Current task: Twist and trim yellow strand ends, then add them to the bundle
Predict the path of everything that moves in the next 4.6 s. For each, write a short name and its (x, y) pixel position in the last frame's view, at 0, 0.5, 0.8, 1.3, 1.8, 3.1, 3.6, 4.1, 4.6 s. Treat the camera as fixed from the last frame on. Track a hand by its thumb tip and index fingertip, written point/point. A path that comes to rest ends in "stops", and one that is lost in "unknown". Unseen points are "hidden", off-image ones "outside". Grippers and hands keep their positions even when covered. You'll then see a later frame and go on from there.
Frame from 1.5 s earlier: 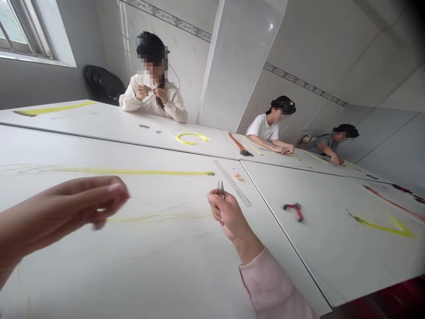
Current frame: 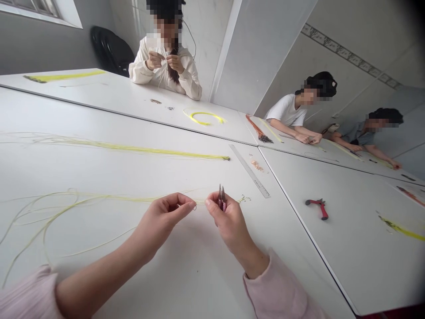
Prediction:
small red-handled thread snips: (222, 199) (213, 205) (207, 204) (197, 227) stops
thin yellow strand: (198, 204) (198, 207) (193, 202) (190, 204) (190, 203) (189, 205) stops
left hand: (196, 202)/(192, 215) (198, 202)/(198, 212) (193, 200)/(191, 211) (192, 204)/(186, 217) (192, 202)/(186, 216) stops
right hand: (205, 201)/(208, 209) (197, 207)/(202, 215) (200, 206)/(196, 207) (197, 208)/(188, 220) (195, 207)/(191, 222) (195, 208)/(190, 223) stops

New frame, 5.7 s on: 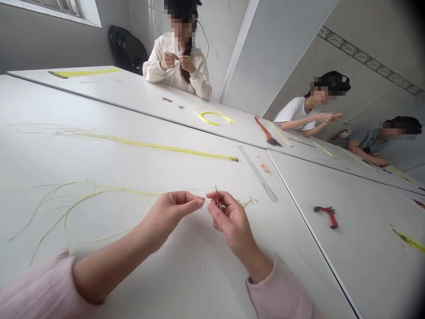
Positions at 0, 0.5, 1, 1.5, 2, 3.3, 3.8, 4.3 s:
small red-handled thread snips: (219, 203) (220, 205) (218, 204) (208, 206) (209, 226) stops
thin yellow strand: (206, 199) (207, 208) (205, 204) (202, 201) (199, 204) (199, 205) stops
left hand: (204, 200)/(205, 209) (208, 205)/(210, 215) (207, 201)/(211, 208) (203, 201)/(199, 209) (199, 205)/(193, 213) (201, 206)/(194, 214) stops
right hand: (210, 204)/(207, 202) (210, 204)/(212, 213) (205, 207)/(209, 214) (205, 207)/(201, 219) (203, 208)/(200, 225) (203, 209)/(200, 226) (202, 211)/(202, 227) (203, 211)/(203, 229)

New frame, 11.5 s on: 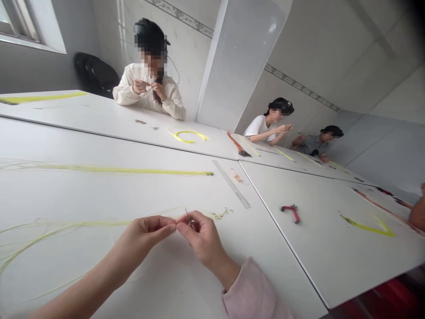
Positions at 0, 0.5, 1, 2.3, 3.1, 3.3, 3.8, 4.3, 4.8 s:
small red-handled thread snips: (191, 223) (194, 220) (197, 216) (185, 225) (182, 247) (182, 247) (183, 246) (186, 224) (189, 223)
right hand: (179, 224)/(179, 226) (180, 226)/(183, 229) (186, 223)/(189, 227) (181, 224)/(175, 231) (176, 227)/(172, 245) (176, 228)/(173, 246) (176, 228)/(172, 245) (174, 230)/(180, 237) (176, 235)/(184, 237)

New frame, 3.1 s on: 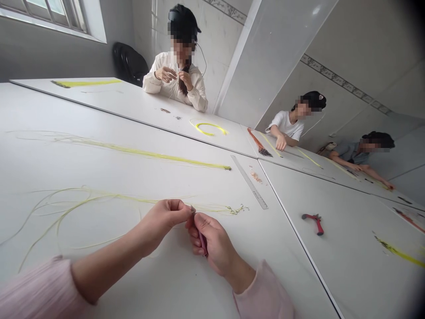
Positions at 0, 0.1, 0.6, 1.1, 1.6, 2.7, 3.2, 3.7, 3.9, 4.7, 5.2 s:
small red-handled thread snips: (200, 233) (200, 233) (200, 232) (204, 211) (207, 212) (203, 225) (200, 232) stops
right hand: (195, 213)/(190, 229) (195, 214)/(191, 230) (196, 214)/(190, 229) (193, 216)/(198, 223) (194, 221)/(201, 223) (201, 210)/(190, 222) (196, 212)/(190, 228) (195, 213)/(188, 229) (195, 214)/(188, 230) stops

